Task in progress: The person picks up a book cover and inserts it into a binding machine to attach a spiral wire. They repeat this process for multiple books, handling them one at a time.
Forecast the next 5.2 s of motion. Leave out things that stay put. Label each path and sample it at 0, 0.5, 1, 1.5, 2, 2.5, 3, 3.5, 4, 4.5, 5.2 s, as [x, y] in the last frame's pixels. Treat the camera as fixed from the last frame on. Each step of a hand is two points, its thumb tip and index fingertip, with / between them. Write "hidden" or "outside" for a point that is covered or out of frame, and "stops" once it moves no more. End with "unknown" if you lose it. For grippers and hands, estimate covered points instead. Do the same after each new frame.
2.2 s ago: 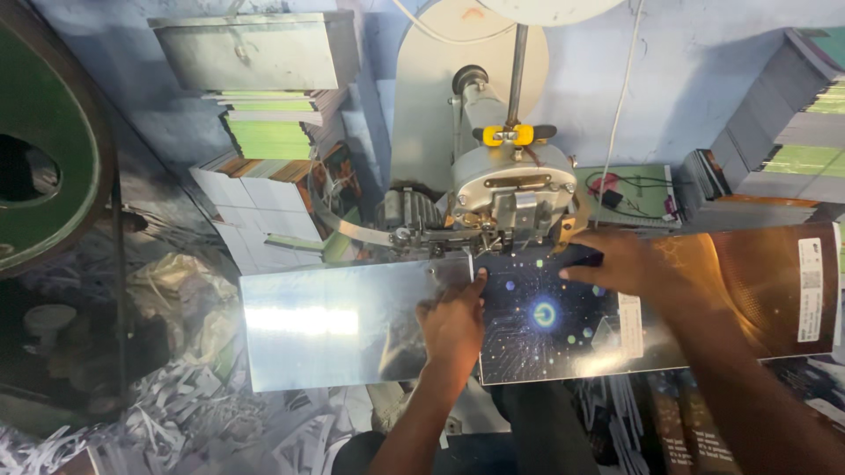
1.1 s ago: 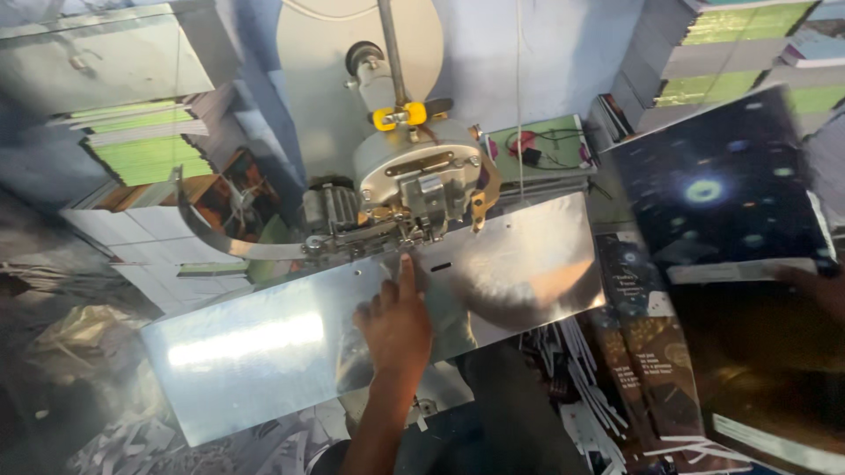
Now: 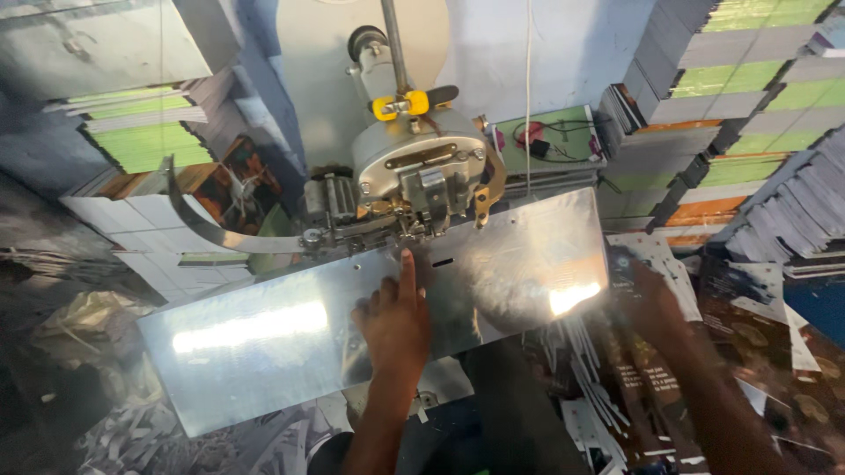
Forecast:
blue and brown glossy booklet: [673, 332] [643, 334] [643, 334] [643, 334] hidden hidden hidden hidden hidden hidden hidden
left hand: [420, 294]/[404, 254] [392, 307]/[385, 268] [323, 325]/[310, 292] [276, 378]/[250, 348] outside outside outside outside outside outside outside
right hand: [619, 292]/[624, 259] [523, 287]/[515, 254] [362, 315]/[334, 289] [282, 305]/[272, 260] [282, 304]/[272, 263] [280, 306]/[269, 265] [279, 304]/[265, 262] outside/[199, 460] outside outside outside

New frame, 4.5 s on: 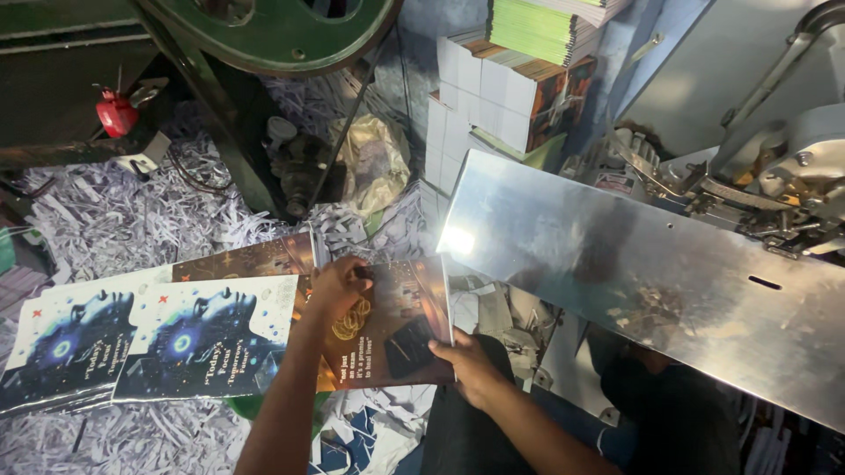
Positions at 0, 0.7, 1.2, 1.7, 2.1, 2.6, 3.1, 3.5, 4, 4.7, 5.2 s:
blue and brown glossy booklet: [291, 332] [317, 333] [373, 312] [397, 298] [400, 289] [398, 274] [396, 106] [463, 102] [516, 147] [627, 208] [698, 244]
left hand: [368, 286]/[362, 267] [374, 275]/[364, 256] [203, 277]/[204, 278] [190, 285]/[190, 258] [180, 234]/[174, 207] [153, 193]/[148, 161] [119, 15]/outside [250, 8]/outside [338, 100]/[334, 86] [405, 154]/[407, 133] [438, 164]/[441, 146]
right hand: [431, 344]/[426, 326] [463, 367]/[451, 375] [531, 376]/[520, 384] [571, 336]/[543, 348] [618, 332]/[627, 370] [623, 355]/[600, 360] [609, 259]/[604, 243] [621, 238]/[606, 223] [642, 247]/[640, 268] [750, 283]/[742, 298] [807, 306]/outside

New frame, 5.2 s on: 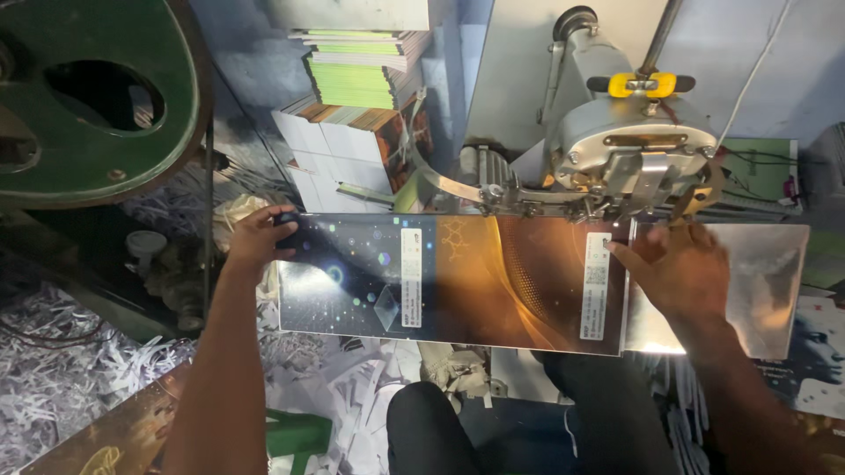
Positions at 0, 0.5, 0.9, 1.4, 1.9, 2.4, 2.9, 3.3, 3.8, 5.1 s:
blue and brown glossy booklet: [436, 280] [446, 279] [454, 282] [498, 283] [515, 286] [559, 287] [574, 289] [623, 289] [638, 291] [738, 294]
left hand: [295, 227]/[293, 210] [302, 228]/[301, 208] [305, 230]/[297, 209] [349, 232]/[338, 213] [362, 231]/[350, 213] [402, 236]/[389, 216] [414, 241]/[393, 220] [445, 257]/[447, 241] [454, 259]/[458, 242] [534, 264]/[547, 242]
right hand: [614, 250]/[655, 235] [627, 261]/[638, 212] [637, 263]/[645, 214] [694, 263]/[707, 223] [709, 261]/[719, 219] [760, 256]/[776, 222] [776, 272]/[772, 258] [639, 255]/[652, 217] [651, 255]/[670, 220] [632, 260]/[641, 220]

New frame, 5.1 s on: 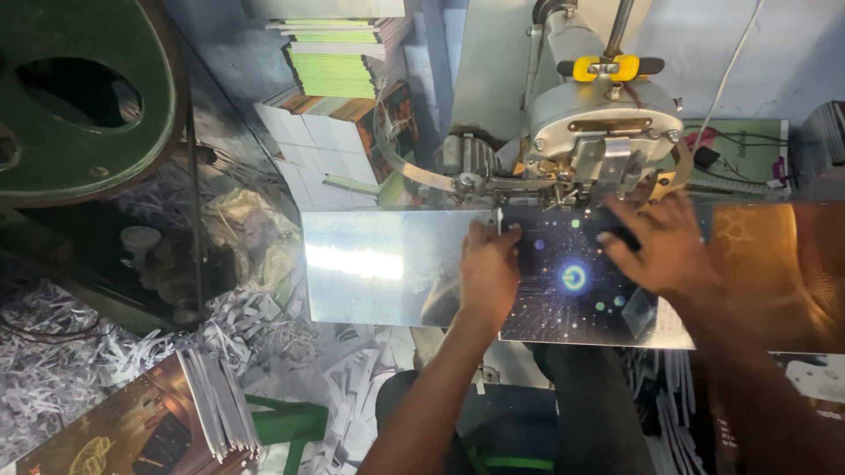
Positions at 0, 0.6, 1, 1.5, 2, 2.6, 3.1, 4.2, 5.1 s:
blue and brown glossy booklet: [706, 274] [746, 276] [754, 273] [784, 284] outside outside [828, 391] [806, 404] [806, 404]
left hand: [508, 250]/[520, 228] [540, 266]/[550, 231] [543, 264]/[557, 228] [543, 267]/[562, 236] [551, 271]/[565, 235] [556, 278]/[571, 236] [557, 277]/[569, 235] [473, 267]/[467, 272] [361, 307]/[359, 294]
right hand: [604, 244]/[614, 203] [619, 245]/[625, 197] [638, 246]/[641, 204] [769, 251]/[753, 190] outside outside [774, 365]/[784, 339] [595, 261]/[592, 231] [406, 251]/[406, 204]

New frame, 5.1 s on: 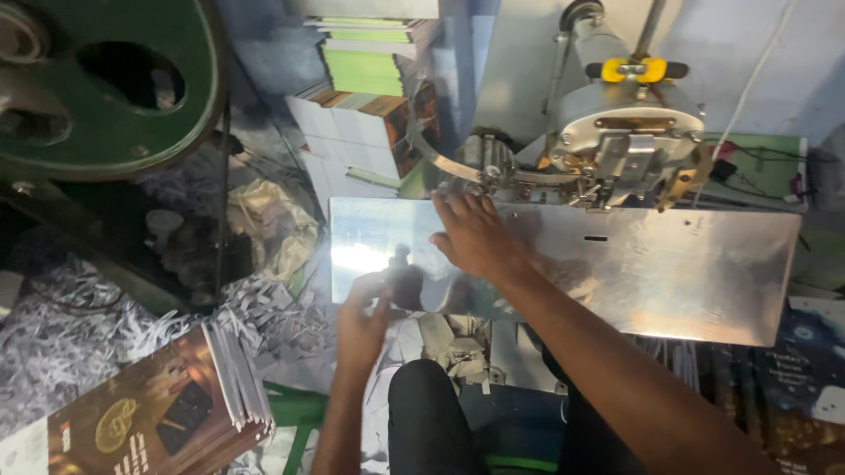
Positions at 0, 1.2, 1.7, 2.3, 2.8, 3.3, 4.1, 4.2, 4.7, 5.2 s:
blue and brown glossy booklet: [63, 446] [53, 472] [57, 458] [168, 432] [179, 436] [196, 433] [197, 431] [200, 427] [270, 365] [279, 339]
left hand: [388, 292]/[386, 280] [215, 416]/[210, 399] [240, 408]/[222, 395] [338, 392]/[333, 382] [305, 366]/[304, 357] [292, 327]/[287, 321] [285, 336]/[283, 327] [274, 333]/[263, 321] [93, 388]/[125, 383] [87, 432]/[79, 401]
right hand: [434, 241]/[438, 195] [429, 236]/[433, 191] [430, 234]/[435, 190] [333, 348]/[341, 342] [358, 373]/[355, 352] [366, 372]/[362, 351] [374, 383]/[371, 382] [391, 381]/[385, 378] [469, 356]/[464, 361] [490, 323]/[489, 323]

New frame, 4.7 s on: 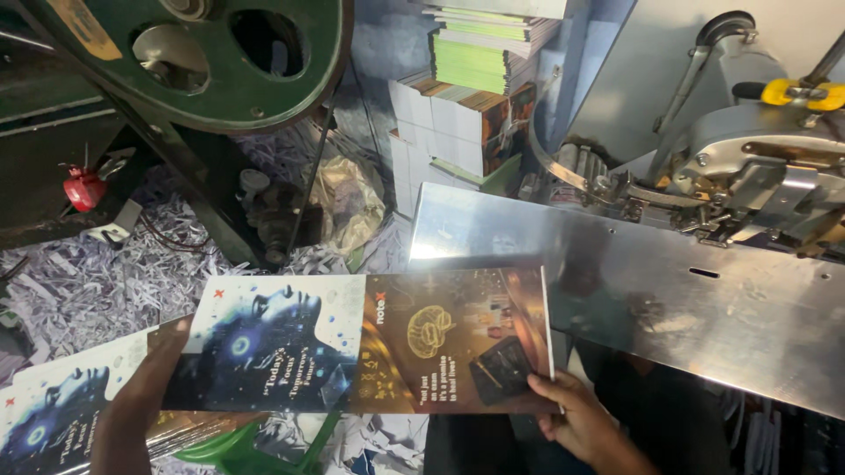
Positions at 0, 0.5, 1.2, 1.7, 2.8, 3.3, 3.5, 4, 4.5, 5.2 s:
blue and brown glossy booklet: [359, 343] [377, 318] [350, 345] [326, 299] [406, 233] [457, 259] [475, 263] [519, 271] [534, 275] [563, 285]
left hand: [182, 327]/[204, 329] [170, 367]/[167, 337] [135, 312]/[134, 292] [63, 254]/[61, 243] [282, 145]/[283, 134] [327, 182]/[328, 170] [345, 184]/[347, 170] [378, 188]/[379, 171] [390, 191]/[391, 175] [415, 196]/[416, 183]
right hand: [536, 378]/[528, 382] [567, 348]/[564, 349] [611, 335]/[589, 350] [562, 369]/[549, 370] [582, 238]/[594, 256] [642, 250]/[654, 271] [673, 257]/[687, 279] [732, 273]/[762, 296] [757, 288]/[769, 254] [800, 301]/[816, 273]

